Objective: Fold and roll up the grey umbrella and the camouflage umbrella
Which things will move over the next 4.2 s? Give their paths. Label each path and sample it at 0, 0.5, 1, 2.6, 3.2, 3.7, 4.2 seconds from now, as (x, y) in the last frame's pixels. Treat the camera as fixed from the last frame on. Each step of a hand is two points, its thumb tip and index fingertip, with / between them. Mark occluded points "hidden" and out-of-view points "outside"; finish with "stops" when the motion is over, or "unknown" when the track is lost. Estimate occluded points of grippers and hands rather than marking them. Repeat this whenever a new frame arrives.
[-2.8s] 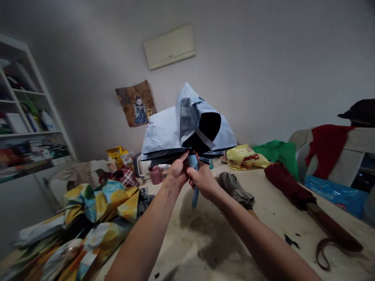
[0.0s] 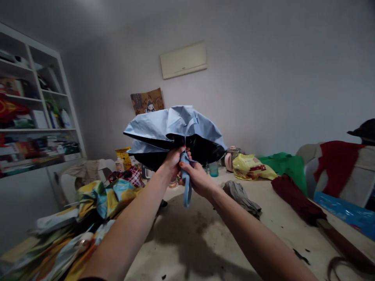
light blue umbrella: (176, 137) (122, 158) (111, 197) (99, 205) stops
grey umbrella with black lining: (241, 198) (241, 198) (241, 198) (217, 160) (182, 171) (167, 133) (164, 124)
left hand: (184, 147)/(187, 150) (122, 178)/(119, 179) (113, 219)/(110, 218) (206, 204)/(206, 209) (192, 180)/(193, 182) (178, 147)/(179, 148) (178, 143)/(178, 143)
right hand: (180, 165)/(181, 169) (215, 193)/(213, 190) unknown

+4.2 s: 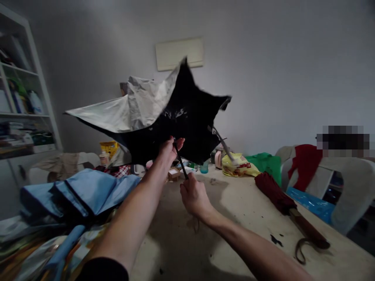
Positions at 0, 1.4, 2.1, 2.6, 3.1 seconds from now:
grey umbrella with black lining: (161, 117) (151, 30) (119, 139) (101, 187) (131, 178)
maroon umbrella: (278, 195) (278, 195) (278, 195) (278, 195) (255, 182)
left hand: (173, 138)/(174, 137) (170, 101)/(169, 101) (120, 155)/(110, 153) (104, 225)/(103, 224) (197, 213)/(199, 208)
right hand: (184, 186)/(183, 180) (175, 163)/(180, 164) (209, 186)/(208, 179) unknown

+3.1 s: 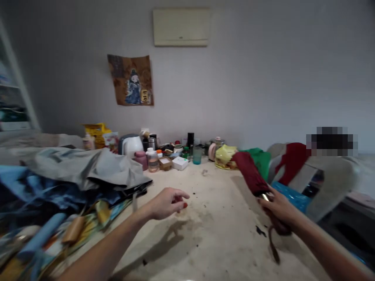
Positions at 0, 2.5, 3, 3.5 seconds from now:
maroon umbrella: (253, 176) (198, 132) (187, 137) (173, 143)
left hand: (188, 204)/(190, 199) (126, 117)/(130, 114) (122, 145)/(124, 142) (144, 136)/(142, 136)
right hand: (260, 197)/(259, 189) (223, 153)/(227, 153) unknown

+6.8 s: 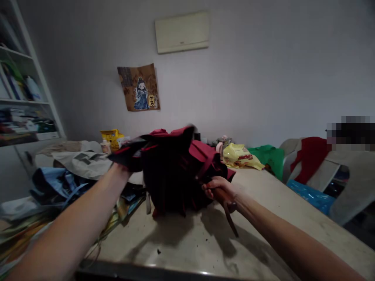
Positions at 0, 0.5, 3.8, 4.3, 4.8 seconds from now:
grey umbrella with black lining: (91, 164) hidden (81, 102) (185, 105) (207, 136)
maroon umbrella: (176, 168) (137, 156) (156, 185) stops
left hand: (138, 136)/(142, 136) (81, 121)/(86, 119) (116, 175)/(112, 167) (191, 157)/(188, 152) (207, 167)/(204, 161)
right hand: (207, 185)/(206, 183) (170, 150)/(166, 157) (221, 204)/(220, 204) (233, 173)/(232, 174) (238, 164)/(239, 170)

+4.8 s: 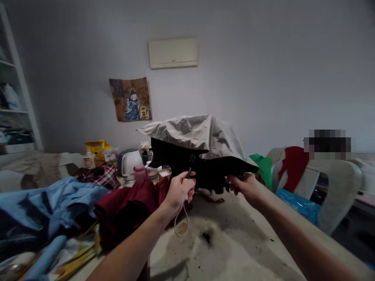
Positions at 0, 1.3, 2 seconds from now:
grey umbrella with black lining: (196, 148) (202, 155) (214, 139)
left hand: (197, 181)/(194, 174) (220, 204)/(215, 194) (195, 185)/(195, 188)
right hand: (227, 176)/(230, 183) (206, 174)/(209, 181) (224, 161)/(224, 166)

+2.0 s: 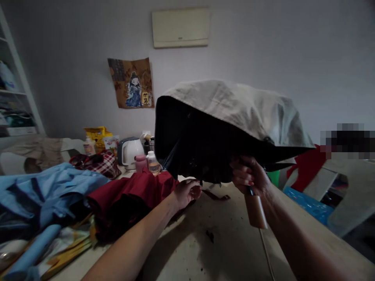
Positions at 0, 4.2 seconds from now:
grey umbrella with black lining: (229, 129) (175, 164)
right hand: (240, 157)/(239, 163) (232, 183)/(232, 186)

